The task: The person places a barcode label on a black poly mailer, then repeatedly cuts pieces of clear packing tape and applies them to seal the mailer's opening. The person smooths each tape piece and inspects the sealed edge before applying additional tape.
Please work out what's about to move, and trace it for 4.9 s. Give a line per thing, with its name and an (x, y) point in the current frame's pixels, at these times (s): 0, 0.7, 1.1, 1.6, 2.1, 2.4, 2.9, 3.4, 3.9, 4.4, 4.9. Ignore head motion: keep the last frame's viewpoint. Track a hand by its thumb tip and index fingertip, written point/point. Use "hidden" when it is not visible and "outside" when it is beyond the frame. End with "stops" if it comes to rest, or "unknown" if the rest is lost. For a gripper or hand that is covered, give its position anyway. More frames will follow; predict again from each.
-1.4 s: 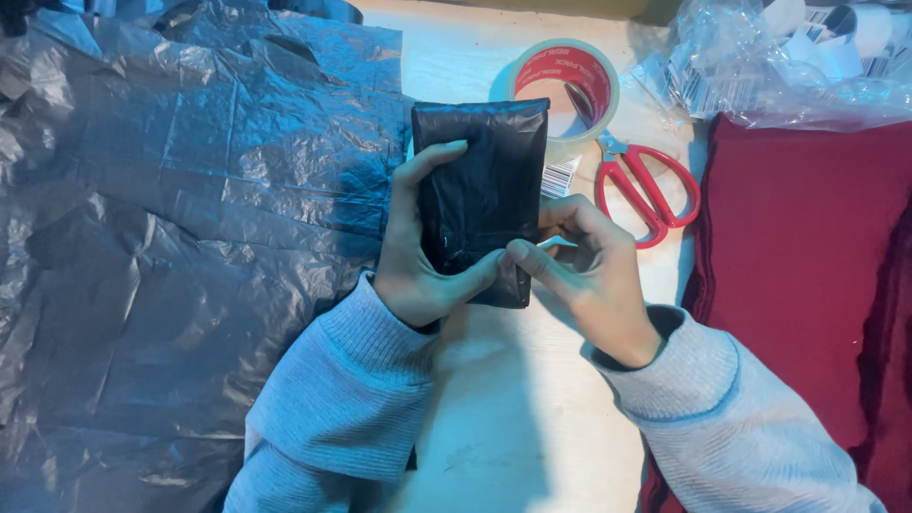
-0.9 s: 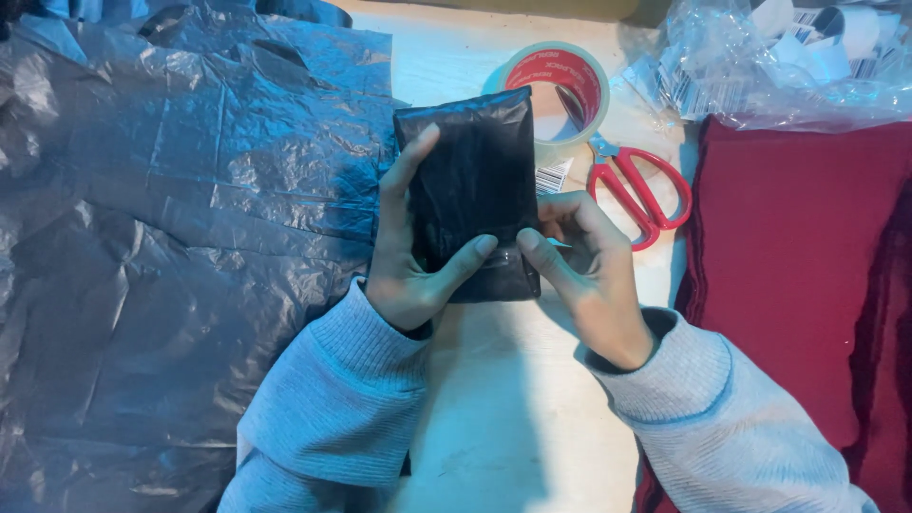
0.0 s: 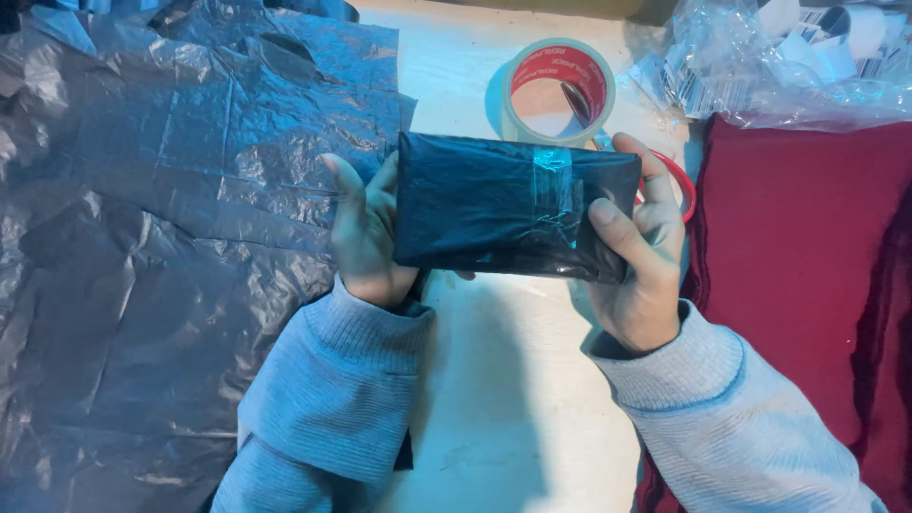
black poly mailer package: (513, 208) (517, 242) (522, 237) (525, 249) (507, 298) stops
clear packing tape roll: (556, 95) (556, 95) (556, 95) (556, 95) (556, 95) (556, 105) (506, 190) (509, 196) stops
left hand: (333, 162)/(432, 137) (478, 226)/(482, 153) (474, 224)/(489, 179) (453, 212)/(483, 161) (497, 219)/(489, 178) (464, 197)/(465, 168) (478, 235)/(506, 202) (471, 240)/(506, 211) (474, 235)/(503, 205) (471, 237)/(504, 206) (458, 238)/(499, 220)
right hand: (601, 208)/(621, 144) (552, 217)/(564, 159) (553, 218)/(578, 145) (563, 215)/(569, 168) (562, 173)/(554, 129) (561, 177)/(579, 153) (516, 237)/(519, 216) (525, 249)/(532, 238) (525, 249)/(534, 240) (522, 252)/(531, 239) (518, 257)/(528, 242)

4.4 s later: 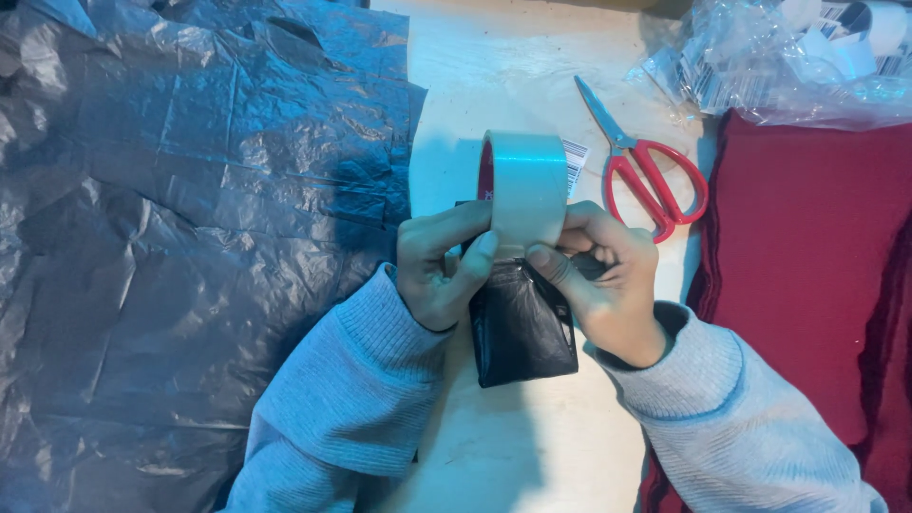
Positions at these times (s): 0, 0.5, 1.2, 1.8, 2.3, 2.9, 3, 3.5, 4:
left hand: (488, 231)/(522, 200) (474, 232)/(515, 214) (501, 229)/(520, 206) (504, 230)/(527, 212) (505, 235)/(528, 212) (514, 241)/(526, 216) (517, 245)/(526, 220) (510, 242)/(526, 216) (510, 231)/(535, 205)
right hand: (534, 248)/(544, 234) (530, 252)/(541, 238) (562, 241)/(548, 231) (565, 236)/(549, 227) (559, 239)/(547, 225) (550, 243)/(542, 228) (556, 238)/(545, 223) (563, 244)/(547, 228) (592, 229)/(570, 249)

